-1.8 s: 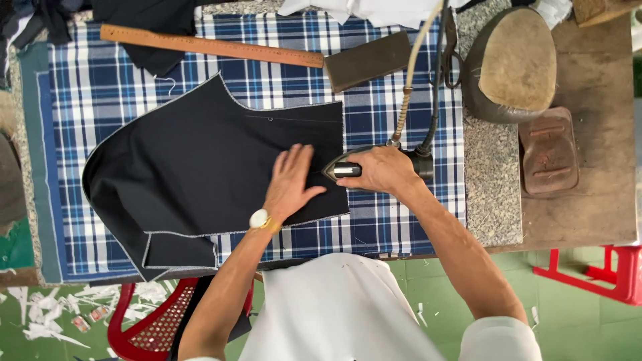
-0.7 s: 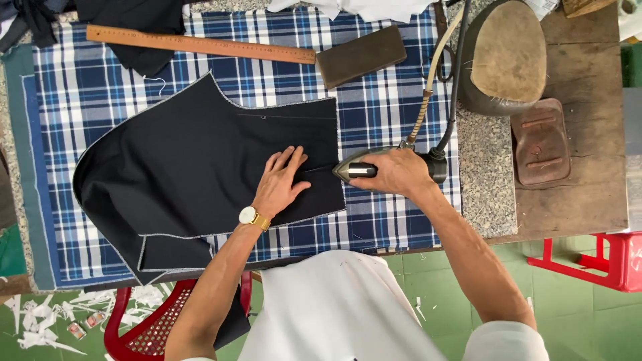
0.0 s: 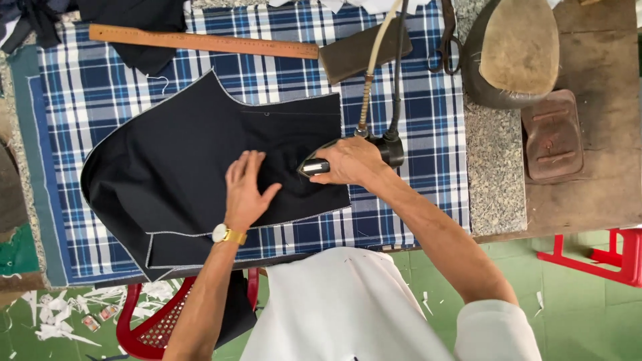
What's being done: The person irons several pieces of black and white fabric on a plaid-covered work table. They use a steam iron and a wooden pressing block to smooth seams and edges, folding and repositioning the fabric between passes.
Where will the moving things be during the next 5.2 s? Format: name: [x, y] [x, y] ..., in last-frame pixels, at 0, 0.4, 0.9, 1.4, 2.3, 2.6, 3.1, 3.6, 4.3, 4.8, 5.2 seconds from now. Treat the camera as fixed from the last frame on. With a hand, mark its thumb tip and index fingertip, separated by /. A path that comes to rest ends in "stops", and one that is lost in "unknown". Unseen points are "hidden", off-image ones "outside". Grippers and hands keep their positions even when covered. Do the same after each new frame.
steam iron: [350, 160] [353, 161] [387, 163] [352, 163] [347, 164] [385, 163] [374, 163] [323, 162] [364, 161] [374, 163] [346, 159]
left hand: [280, 185]/[255, 150] [293, 182]/[274, 148] [310, 183]/[294, 145] [293, 184]/[272, 150] [286, 182]/[265, 153] [303, 180]/[290, 149] [302, 186]/[288, 150] [256, 172]/[230, 149] [306, 179]/[291, 147] [310, 184]/[294, 145] [288, 182]/[264, 146]
right hand: [313, 181]/[324, 167] [314, 180]/[325, 167] [356, 177]/[368, 169] [315, 178]/[330, 169] [311, 183]/[328, 176] [351, 179]/[369, 173] [337, 176]/[353, 169] [283, 181]/[301, 169] [325, 179]/[347, 173] [337, 176]/[354, 167] [309, 177]/[324, 164]

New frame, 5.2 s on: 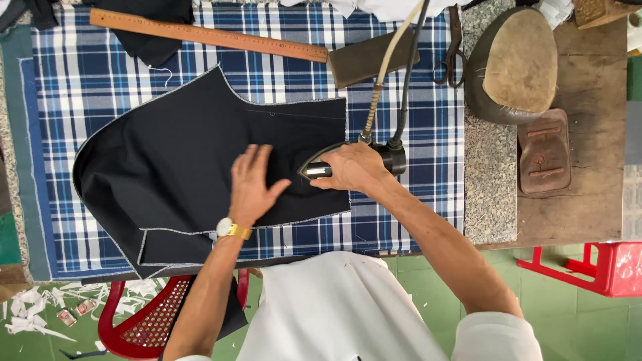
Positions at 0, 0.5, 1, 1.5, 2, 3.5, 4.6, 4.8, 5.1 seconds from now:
steam iron: [351, 165] [321, 165] [333, 165] [391, 163] [444, 191] [458, 174] stops
black trouser fabric piece: [203, 166] [203, 166] [203, 166] [203, 166] [203, 166] [216, 171] [236, 203] [248, 182] [241, 180]
dark wooden pressing block: [373, 57] [373, 57] [383, 54] [323, 107] [324, 171] [294, 52] [287, 47] stops
left hand: [290, 184]/[268, 147] [240, 120]/[217, 96] [363, 89]/[363, 43] [313, 137]/[314, 102] [311, 188]/[324, 166] [303, 79]/[299, 66] [141, 154]/[115, 142] [177, 129]/[151, 120] [246, 160]/[230, 137]
right hand: [314, 182]/[328, 168] [281, 191]/[298, 177] [297, 191]/[312, 181] [351, 177]/[365, 176] [419, 175]/[435, 182] [345, 211]/[343, 208] [365, 165]/[364, 168] [359, 147]/[359, 144] [414, 155]/[416, 144]

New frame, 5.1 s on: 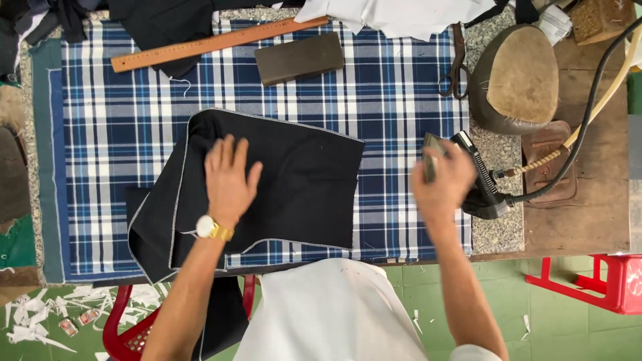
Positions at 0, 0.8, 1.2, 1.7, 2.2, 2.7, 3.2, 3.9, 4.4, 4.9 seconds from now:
steam iron: [466, 178] [402, 170] [301, 121] [320, 145] [339, 150] [329, 148] [323, 154] [341, 184] [358, 196] [418, 215]
dark wooden pressing block: [299, 58] [299, 58] [299, 58] [299, 58] [299, 58] [299, 58] [299, 58] [299, 58] [306, 55] [326, 149]
left hand: [259, 163]/[245, 141] [271, 194]/[253, 176] [265, 194]/[239, 174] [314, 244]/[306, 227] [328, 215]/[314, 215] [264, 174]/[267, 164] [257, 175]/[260, 164] [267, 131]/[264, 116] [299, 81]/[284, 39] [314, 177]/[312, 134]
right hand: [421, 158]/[423, 147] [373, 171]/[391, 157] [257, 138]/[273, 117] [286, 171]/[297, 156] [301, 159]/[318, 150] [294, 157]/[314, 147] [283, 171]/[305, 162] [309, 211]/[328, 200] [325, 222]/[343, 211] [386, 224]/[403, 230]

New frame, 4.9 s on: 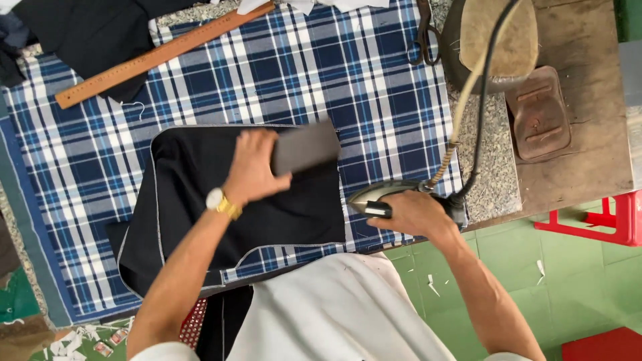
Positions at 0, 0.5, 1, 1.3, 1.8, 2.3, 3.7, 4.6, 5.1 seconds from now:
steam iron: [401, 204] [417, 202] [439, 201] [524, 189] [568, 123] stops
black trouser fabric piece: [226, 199] [226, 199] [226, 199] [226, 199] [226, 199] [226, 199] [226, 199] [226, 269] [305, 314]
dark wooden pressing block: [296, 150] [306, 183] [301, 182] [303, 185] [304, 184] [306, 183] [270, 47] stops
left hand: [289, 181]/[278, 137] [296, 204]/[291, 168] [291, 203]/[286, 168] [294, 206]/[289, 169] [290, 192]/[289, 166] [291, 192]/[291, 163] [266, 114]/[253, 99] [321, 275]/[275, 236] outside
right hand: [369, 220]/[389, 220] [388, 221]/[403, 214] [418, 223]/[419, 195] [509, 186]/[521, 163] [571, 97]/[578, 112] [595, 95]/[603, 93] [366, 227]/[359, 225] [340, 232]/[342, 229] [316, 312]/[290, 311]

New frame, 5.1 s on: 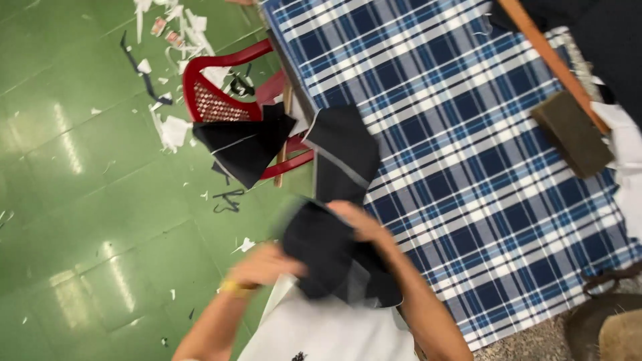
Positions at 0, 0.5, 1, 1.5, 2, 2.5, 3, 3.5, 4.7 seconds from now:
black trouser fabric piece: [336, 226] [101, 176] hidden hidden hidden hidden hidden hidden hidden
white rectangular fabric strip: [619, 130] [619, 130] [619, 130] [619, 130] [627, 149] outside [616, 196] [480, 155] [461, 195]
left hand: [305, 268]/[287, 279] [86, 139]/[85, 178] [278, 63]/[262, 58] [542, 70]/[538, 61] [617, 138]/[612, 126] outside [531, 187]/[509, 192] [396, 167]/[380, 153] [412, 128]/[397, 114]
right hand: [345, 236]/[324, 210] [319, 230]/[311, 220] [475, 202]/[473, 194] [508, 272]/[530, 284] [497, 271]/[524, 281] [497, 273]/[523, 282] [494, 272]/[523, 281] [515, 189]/[516, 193] [489, 308]/[486, 310]

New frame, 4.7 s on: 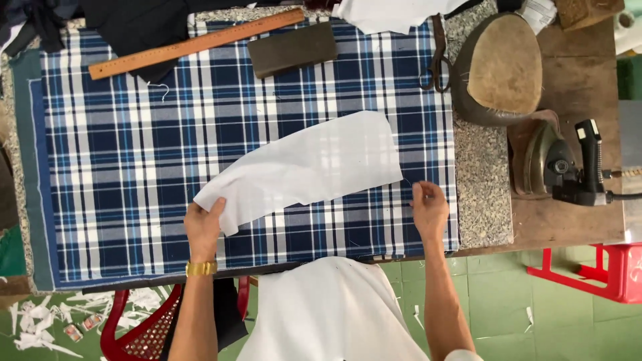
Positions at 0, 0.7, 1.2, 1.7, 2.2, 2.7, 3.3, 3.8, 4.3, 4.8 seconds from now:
steam iron: [564, 163] [564, 163] [564, 163] [564, 163] [564, 163] [568, 164] [575, 182] [458, 209] [264, 188] [233, 222]
white rectangular fabric strip: [306, 168] [308, 164] [299, 190] stops
left hand: [221, 198]/[207, 199] [196, 169]/[196, 171] [203, 200]/[187, 194] [242, 199]/[225, 175] [246, 200]/[227, 177] [236, 217]/[210, 203] [188, 290]/[166, 291] [159, 236]/[137, 231] [153, 232]/[133, 228] [155, 231]/[135, 225]
right hand: [416, 187]/[420, 186] [417, 178]/[433, 160] [408, 198]/[414, 188] [358, 190]/[371, 165] [393, 187]/[409, 166] [579, 162]/[609, 140] [583, 156]/[591, 160] [443, 194]/[465, 194] [210, 183]/[235, 178] [185, 234]/[204, 220]

